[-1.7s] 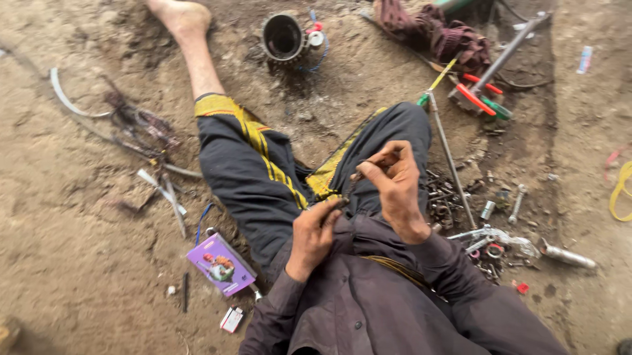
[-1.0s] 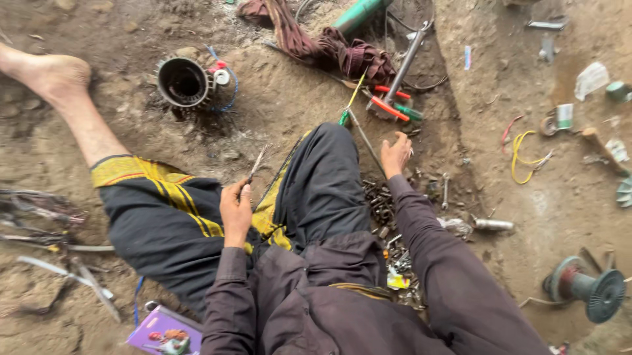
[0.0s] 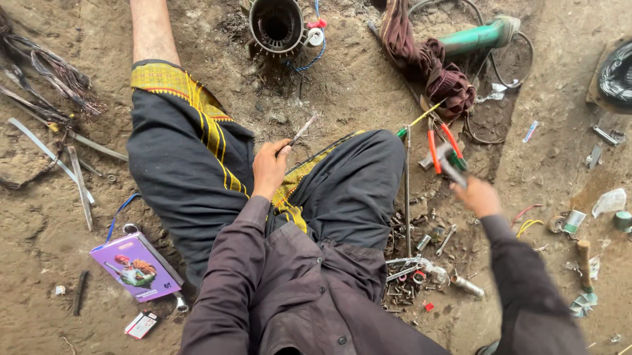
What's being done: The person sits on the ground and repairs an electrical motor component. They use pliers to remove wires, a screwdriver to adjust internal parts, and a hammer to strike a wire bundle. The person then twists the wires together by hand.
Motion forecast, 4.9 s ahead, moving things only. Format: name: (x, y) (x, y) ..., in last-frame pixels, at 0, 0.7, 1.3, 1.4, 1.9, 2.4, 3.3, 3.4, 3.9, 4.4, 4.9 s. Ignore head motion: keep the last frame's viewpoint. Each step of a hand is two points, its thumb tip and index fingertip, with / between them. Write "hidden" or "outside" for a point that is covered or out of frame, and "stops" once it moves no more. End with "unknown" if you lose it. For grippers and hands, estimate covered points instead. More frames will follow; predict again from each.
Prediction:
steel hammer with dark handle: (452, 171) (390, 165) (432, 126) (422, 126) (438, 145) (377, 125) (380, 102) (379, 108) (358, 103) (356, 104) (348, 108)
short bundle of dark copper wire: (299, 133) (310, 96) (330, 84) (328, 85) (359, 93) (351, 87) (350, 79) (352, 78) (341, 81) (345, 73) (340, 76)
left hand: (288, 148)/(288, 140) (293, 110)/(292, 102) (317, 97)/(315, 93) (318, 100)/(314, 97) (348, 97)/(348, 100) (340, 92)/(342, 97) (332, 86)/(334, 85) (333, 86)/(335, 85) (330, 85)/(331, 84) (333, 81)/(333, 82) (329, 78)/(330, 80)
right hand: (448, 184)/(465, 184) (379, 198)/(377, 215) (390, 162)/(379, 176) (385, 163)/(375, 176) (410, 175)/(399, 189) (345, 140)/(346, 154) (344, 110)/(339, 124) (349, 107)/(346, 120) (335, 111)/(335, 124) (333, 114)/(332, 129) (328, 117)/(327, 130)

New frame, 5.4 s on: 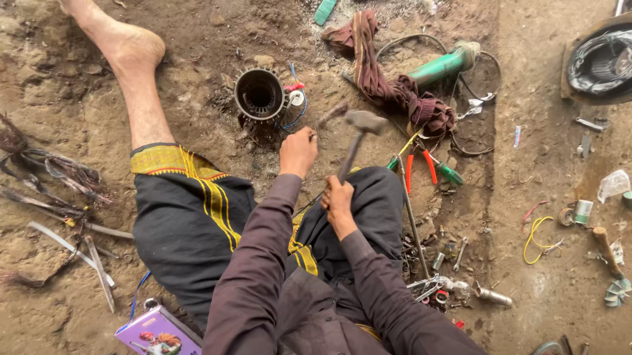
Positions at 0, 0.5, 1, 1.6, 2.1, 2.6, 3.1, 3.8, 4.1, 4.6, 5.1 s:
steel hammer with dark handle: (354, 148) (360, 150) (362, 151) (332, 156) (331, 149) (326, 147) (336, 160) (346, 166) (356, 164) (361, 164) (340, 161)
short bundle of dark copper wire: (327, 117) (314, 109) (314, 135) (305, 130) (303, 136) (306, 141) (305, 142) (315, 173) (307, 189) (309, 163) (307, 149)
left hand: (318, 131)/(316, 128) (322, 152)/(312, 134) (306, 147)/(300, 137) (292, 152)/(295, 145) (290, 149)/(291, 143) (291, 154)/(291, 148) (291, 157)/(285, 143) (300, 174)/(299, 167) (307, 183)/(307, 179) (288, 170)/(288, 166) (283, 154)/(283, 153)
right hand: (326, 168)/(330, 179) (330, 175)/(334, 184) (336, 181)/(343, 191) (314, 182)/(318, 192) (316, 179)/(323, 187) (311, 177)/(316, 184) (313, 186)/(319, 194) (325, 197)/(332, 208) (334, 198)/(340, 207) (337, 200)/(344, 209) (326, 187)/(330, 197)

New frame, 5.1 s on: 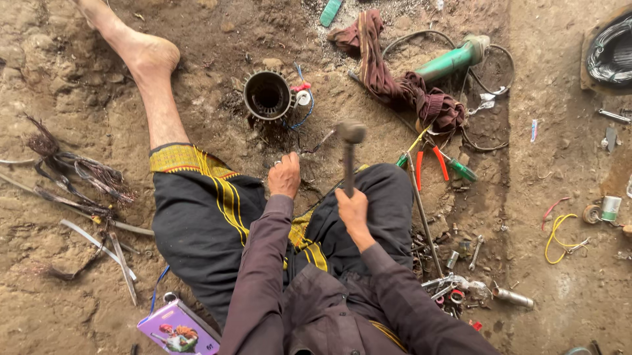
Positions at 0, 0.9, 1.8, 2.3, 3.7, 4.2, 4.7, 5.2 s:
steel hammer with dark handle: (349, 158) (326, 167) (332, 166) (342, 165) (339, 161) (330, 159) (326, 163) (325, 162)
short bundle of dark copper wire: (316, 147) (309, 148) (307, 153) (311, 154) (305, 145) (301, 147) (301, 148) (298, 143)
left hand: (292, 152)/(292, 151) (292, 151)/(292, 151) (307, 155)/(297, 166) (311, 157)/(314, 169) (296, 159)/(296, 152) (299, 163)/(299, 155) (296, 153)/(297, 152) (288, 144)/(287, 151)
right hand: (334, 183)/(339, 193) (315, 190)/(320, 200) (319, 181)/(326, 193) (319, 190)/(327, 199) (324, 187)/(330, 196) (318, 187)/(323, 197) (317, 183)/(324, 188) (319, 182)/(325, 189)

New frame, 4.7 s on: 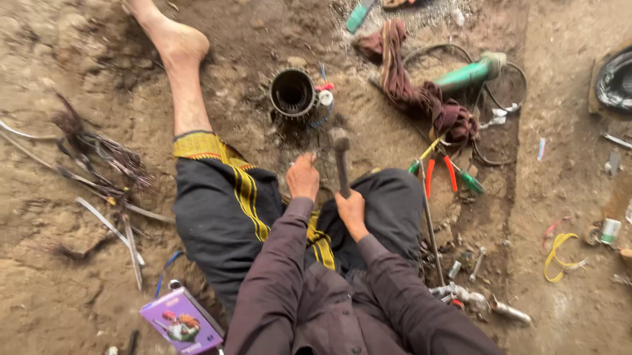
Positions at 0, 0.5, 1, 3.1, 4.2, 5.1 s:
steel hammer with dark handle: (341, 163) (341, 162) (346, 153) (447, 215) stops
short bundle of dark copper wire: (318, 146) (315, 141) (323, 141) (347, 111) (319, 189) (324, 199)
left hand: (314, 151)/(313, 150) (306, 141)/(303, 149) (325, 152)/(331, 153) (315, 226)/(315, 217) (306, 172)/(309, 162) (317, 196)/(313, 188)
right hand: (331, 182)/(337, 187) (333, 181)/(338, 188) (331, 176)/(337, 189) (332, 102)/(321, 91) (344, 227)/(336, 248) (337, 239)/(327, 232)

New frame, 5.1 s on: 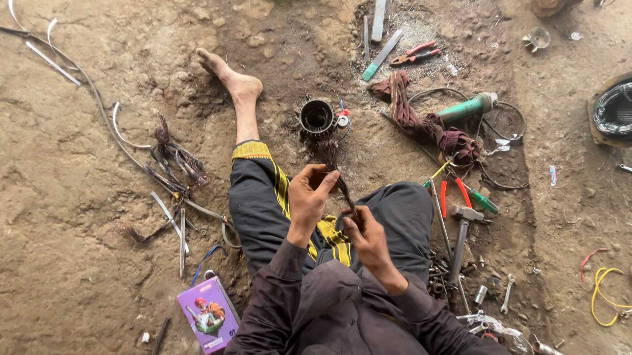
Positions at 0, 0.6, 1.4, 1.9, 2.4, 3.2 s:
short bundle of dark copper wire: (340, 179) (321, 193) (352, 116) (331, 137) (315, 154) hidden
left hand: (334, 173)/(332, 170) (307, 183)/(305, 182) (318, 193)/(323, 193) (315, 193)/(322, 191) (310, 141)/(307, 137) (318, 182)/(329, 186)
right hand: (350, 215)/(343, 212) (346, 213)/(342, 221) (358, 107)/(353, 108) (328, 122)/(327, 123) (324, 166)/(325, 158) (419, 123)/(402, 124)

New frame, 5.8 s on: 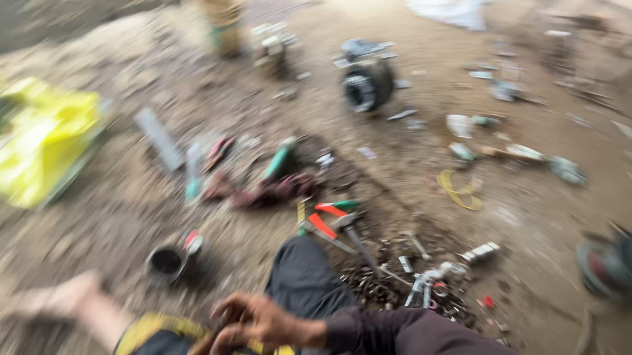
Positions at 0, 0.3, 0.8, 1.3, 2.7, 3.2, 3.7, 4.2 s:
short bundle of dark copper wire: hidden (221, 314) (227, 328) (234, 346) outside (247, 354) stops
left hand: (192, 335)/(189, 330) (221, 333)/(221, 326) (215, 341)/(214, 330) (219, 343)/(217, 341) (222, 352)/(219, 344) (232, 351)/(228, 346) (229, 353)/(228, 344) (240, 352)/(240, 346)
right hand: (226, 332)/(221, 319) (229, 316)/(223, 317) (227, 327)/(220, 319) (230, 333)/(226, 329) (244, 339)/(233, 333) (240, 330)/(237, 323) (247, 342)/(245, 336) (249, 339)/(246, 337)

